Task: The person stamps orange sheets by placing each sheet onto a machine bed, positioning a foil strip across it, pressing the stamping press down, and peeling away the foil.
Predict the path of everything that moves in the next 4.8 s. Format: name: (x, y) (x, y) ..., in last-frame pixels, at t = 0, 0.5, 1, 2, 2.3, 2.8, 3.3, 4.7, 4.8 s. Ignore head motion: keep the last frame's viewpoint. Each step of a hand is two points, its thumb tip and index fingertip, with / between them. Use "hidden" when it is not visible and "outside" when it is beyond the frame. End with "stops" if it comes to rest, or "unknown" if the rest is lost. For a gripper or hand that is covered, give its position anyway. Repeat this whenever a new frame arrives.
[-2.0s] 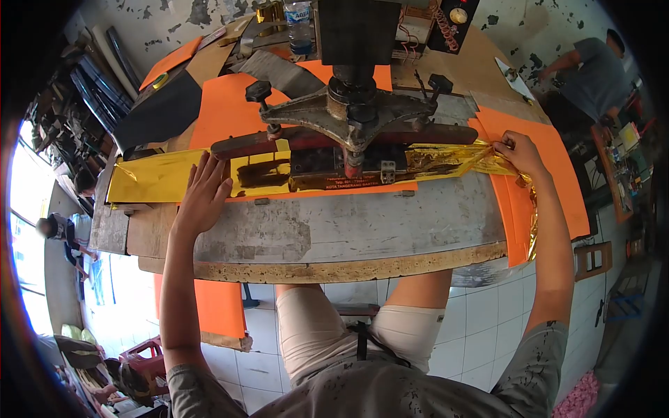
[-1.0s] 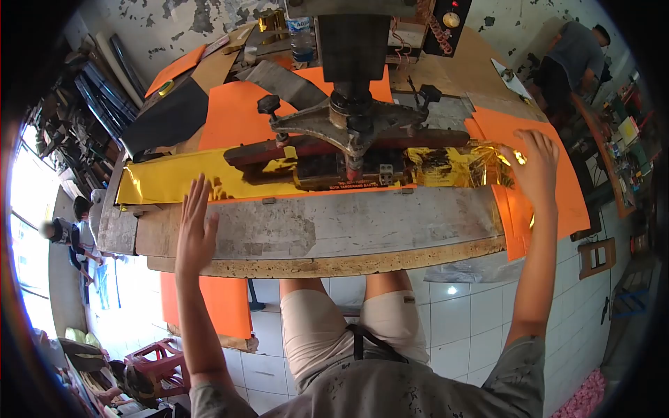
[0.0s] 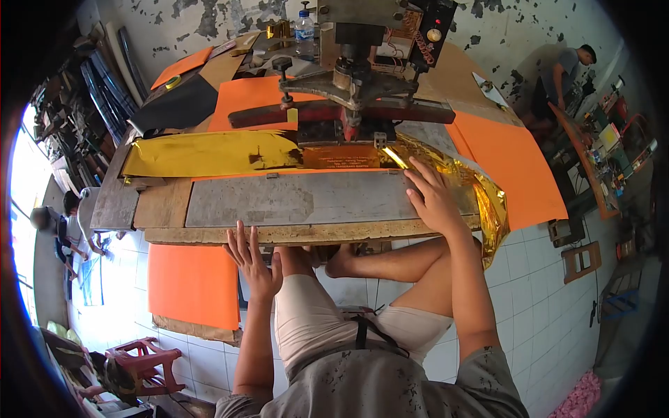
gold foil strip: (319, 157) (315, 157) (316, 159) (319, 206) (300, 232) (283, 271) (281, 283) (250, 299) (250, 299)
left hand: (275, 251)/(252, 227) (275, 255)/(254, 229) (274, 255)/(254, 229) (384, 283)/(380, 246) (390, 321)/(386, 278) (389, 347)/(394, 315) (370, 349)/(379, 320) (218, 302)/(227, 312) (222, 305)/(228, 315)
right hand: (411, 192)/(409, 174) (417, 189)/(413, 174) (434, 200)/(427, 188) (420, 306)/(419, 298) (427, 314)/(430, 317) (450, 295)/(457, 291) (466, 297)/(464, 292) (457, 256)/(458, 247) (459, 256)/(460, 247)

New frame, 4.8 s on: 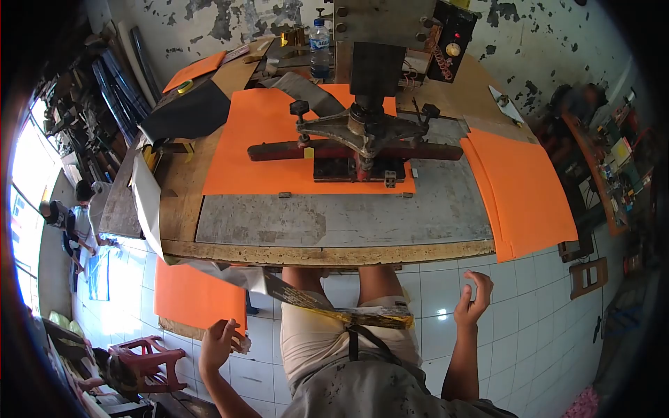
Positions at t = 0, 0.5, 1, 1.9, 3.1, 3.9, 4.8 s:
orange sheet: (284, 134) (284, 134) (295, 150) (296, 148) (318, 216) (311, 219) (347, 265)
left hand: (231, 320)/(237, 328) (198, 259)/(210, 257) (222, 183)/(205, 173) (212, 155)/(210, 146) (350, 292)/(370, 269) (325, 288)/(345, 259) (205, 336)/(229, 306)
right hand: (467, 284)/(469, 274) (458, 253)/(459, 247) (410, 171)/(420, 162) (411, 160)/(410, 153) (420, 263)/(423, 256) (421, 263)/(423, 253) (469, 293)/(472, 269)

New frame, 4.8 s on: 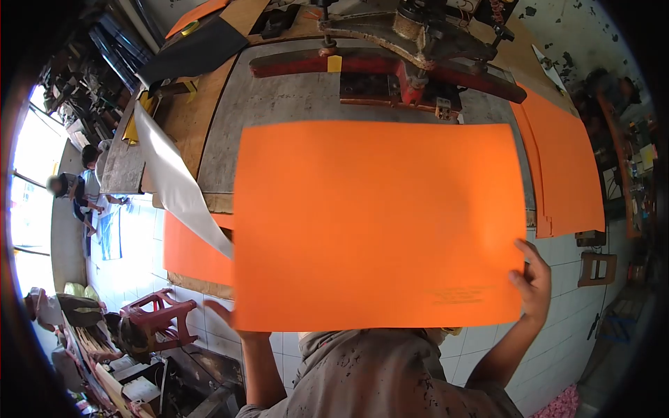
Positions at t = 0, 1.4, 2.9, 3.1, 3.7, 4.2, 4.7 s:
orange sheet: (378, 225) (559, 164) (565, 166) stops
orange sheet: (197, 253) (197, 253) (174, 252) (183, 280) (324, 253) (376, 227) (365, 170)
left hand: (208, 305)/(236, 265) (237, 281)/(235, 280) (198, 286)/(198, 284) (251, 311)/(242, 303) (179, 293)/(170, 276) (238, 216)/(233, 187) (229, 141)/(229, 123)
right hand: (509, 273)/(515, 245) (566, 180)/(576, 174) (290, 318)/(278, 285) (226, 314)/(215, 278) (466, 239)/(467, 193) (498, 205)/(505, 178) (485, 143)/(485, 120)

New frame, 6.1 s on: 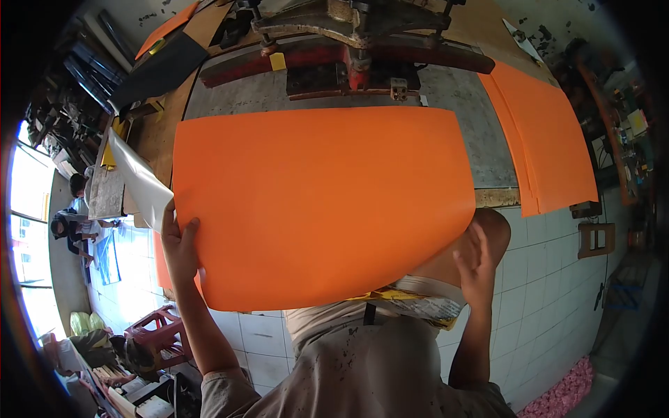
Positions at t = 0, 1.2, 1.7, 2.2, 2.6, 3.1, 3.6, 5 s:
orange sheet: (322, 204) (328, 179) (319, 110) (278, 101) (276, 105) (276, 91) (284, 99) (282, 92)
left hand: (194, 221)/(183, 197) (187, 196)/(185, 179) (196, 92)/(196, 88) (196, 65)/(193, 66) (196, 71)/(191, 69) (229, 143)/(228, 118) (244, 154)/(244, 134) (246, 158)/(247, 136)
right hand: (466, 246)/(467, 229) (466, 160)/(464, 132) (435, 70)/(432, 55) (411, 40)/(405, 32) (415, 48)/(409, 40) (441, 137)/(433, 110) (428, 151)/(429, 121) (439, 148)/(437, 114)

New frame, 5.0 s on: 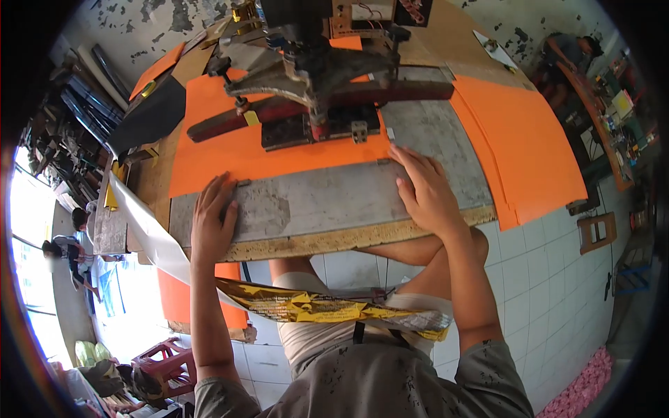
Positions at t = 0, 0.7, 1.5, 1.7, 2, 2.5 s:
orange sheet: (259, 141) (267, 153) (249, 145) stops
left hand: (232, 204)/(232, 184) (232, 202)/(233, 179) (231, 202)/(231, 179) (226, 201)/(224, 183) (170, 268)/(163, 258) (210, 309)/(212, 294)
right hand: (403, 180)/(397, 149) (406, 175)/(396, 142) (401, 175)/(392, 146) (403, 175)/(398, 151) (341, 312)/(333, 289) (377, 324)/(377, 319)

